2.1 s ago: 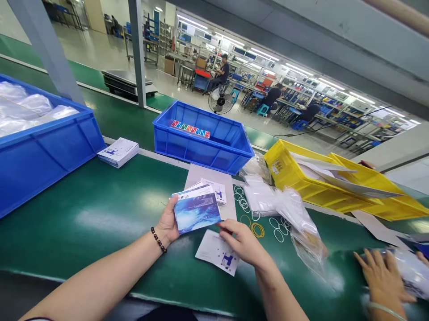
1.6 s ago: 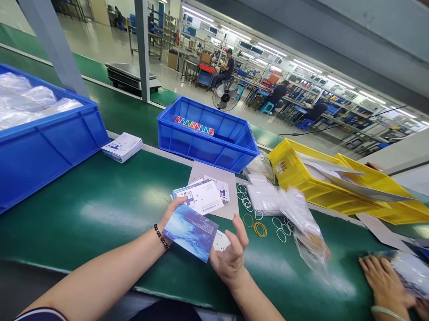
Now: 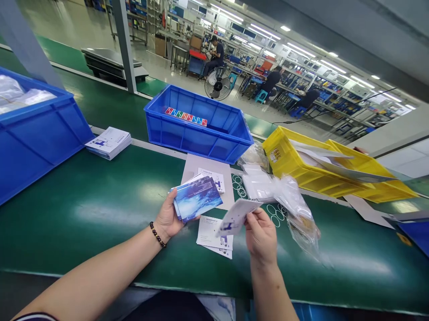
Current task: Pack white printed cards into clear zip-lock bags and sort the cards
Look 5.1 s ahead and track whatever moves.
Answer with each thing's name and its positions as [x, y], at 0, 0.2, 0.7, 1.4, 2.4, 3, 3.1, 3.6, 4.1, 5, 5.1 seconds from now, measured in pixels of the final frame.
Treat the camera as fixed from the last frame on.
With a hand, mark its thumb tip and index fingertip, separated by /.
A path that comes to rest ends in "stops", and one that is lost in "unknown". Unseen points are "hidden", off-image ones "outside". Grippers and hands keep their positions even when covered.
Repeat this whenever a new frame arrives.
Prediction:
stack of blue and white printed cards: [196, 198] [197, 201] [199, 207] [195, 203] [198, 197] stops
left hand: [181, 187]/[191, 184] [184, 189]/[193, 186] [190, 198]/[200, 196] [185, 192]/[193, 188] [186, 192]/[191, 184] [182, 189]/[187, 184] [186, 194]/[189, 185] [180, 186]/[190, 184] [181, 188]/[191, 188] stops
right hand: [246, 212]/[241, 207] [232, 221]/[223, 215] [202, 229]/[197, 218] [242, 216]/[230, 208] [222, 219]/[213, 211] [222, 220]/[215, 219] [213, 217]/[208, 220] [240, 209]/[232, 207] [227, 224]/[217, 215] [239, 209]/[232, 208] [231, 214]/[223, 212]

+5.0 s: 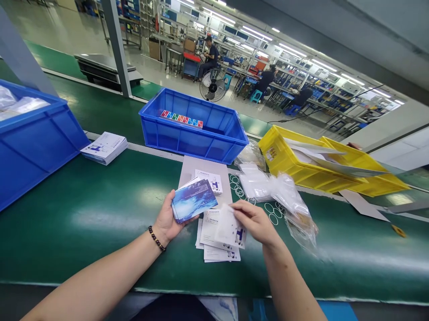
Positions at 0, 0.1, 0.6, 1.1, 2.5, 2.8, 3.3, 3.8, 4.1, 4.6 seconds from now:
stack of blue and white printed cards: [194, 200] [195, 200] [195, 200] [196, 203] [196, 204] [193, 202] [195, 206] [196, 208] [197, 210] [197, 206]
left hand: [177, 189]/[188, 189] [180, 191]/[189, 189] [181, 192]/[188, 190] [183, 196]/[190, 192] [182, 193]/[193, 191] [181, 193]/[189, 192] [183, 195]/[195, 193] [188, 198]/[196, 196] [190, 202]/[198, 199] [186, 198]/[191, 195]
right hand: [236, 209]/[229, 208] [228, 214]/[220, 213] [231, 223]/[219, 214] [217, 211]/[213, 218] [209, 215]/[204, 225] [240, 205]/[233, 203] [208, 224]/[198, 217] [205, 223]/[196, 219] [208, 224]/[198, 222] [244, 215]/[231, 205]

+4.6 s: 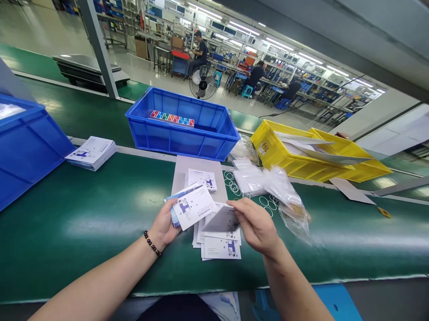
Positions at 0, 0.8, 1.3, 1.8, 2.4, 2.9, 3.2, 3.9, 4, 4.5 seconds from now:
left hand: [180, 199]/[185, 195] [169, 191]/[183, 190] [180, 198]/[190, 193] [174, 194]/[183, 191] [169, 191]/[183, 191] [179, 197]/[188, 193] [173, 192]/[183, 191] [173, 191]/[191, 192] [173, 190]/[192, 193] [181, 195]/[192, 197]
right hand: [236, 211]/[223, 202] [243, 197]/[237, 196] [203, 223]/[194, 217] [224, 215]/[216, 214] [233, 198]/[228, 197] [204, 224]/[188, 221] [231, 207]/[220, 201] [193, 221]/[186, 220] [194, 221]/[187, 221] [202, 218]/[195, 217]

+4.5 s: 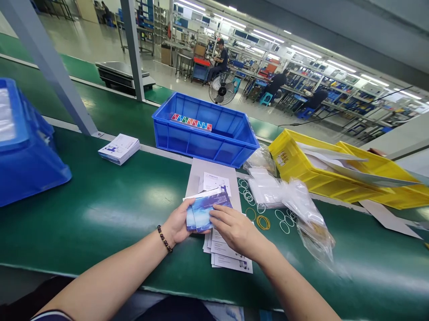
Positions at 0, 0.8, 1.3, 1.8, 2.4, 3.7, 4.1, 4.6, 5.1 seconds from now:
left hand: [197, 197]/[207, 201] [194, 197]/[203, 198] [197, 204]/[202, 197] [193, 194]/[204, 193] [191, 193]/[203, 194] [194, 196]/[204, 197] [200, 203]/[205, 198] [192, 204]/[201, 203] [198, 213]/[198, 205]
right hand: [217, 223]/[209, 221] [233, 229]/[218, 224] [221, 217]/[220, 228] [251, 220]/[243, 218] [253, 223]/[241, 215] [249, 234]/[240, 221] [226, 218]/[225, 231] [250, 219]/[241, 217] [265, 236]/[255, 230]

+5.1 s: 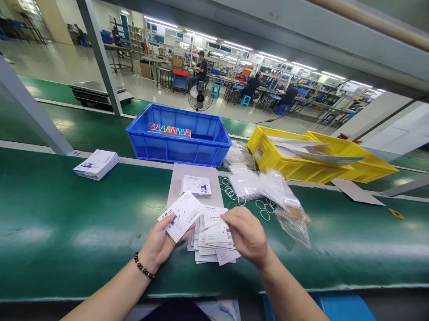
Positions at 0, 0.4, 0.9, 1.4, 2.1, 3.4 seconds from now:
stack of blue and white printed cards: [182, 215] [190, 221] hidden hidden hidden hidden
pile of white printed cards: [214, 237] [214, 237] [214, 237] [210, 239] [149, 283] [184, 246]
left hand: [177, 214]/[179, 208] [173, 216]/[187, 209] [174, 230]/[178, 223] [178, 238]/[182, 231] [139, 319]/[142, 283] [153, 245]/[166, 221]
right hand: [230, 221]/[218, 217] [210, 221]/[205, 222] [225, 212]/[217, 205] [221, 232]/[221, 225] unknown

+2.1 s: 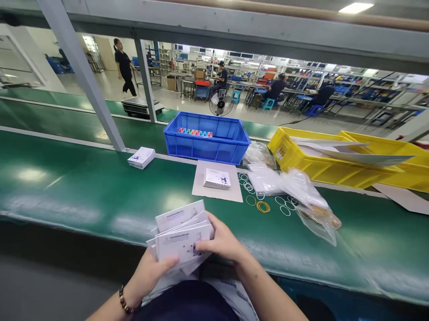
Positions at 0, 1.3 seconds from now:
pile of white printed cards: [182, 239] [208, 219]
left hand: [179, 253]/[179, 235] [186, 211]/[194, 200]

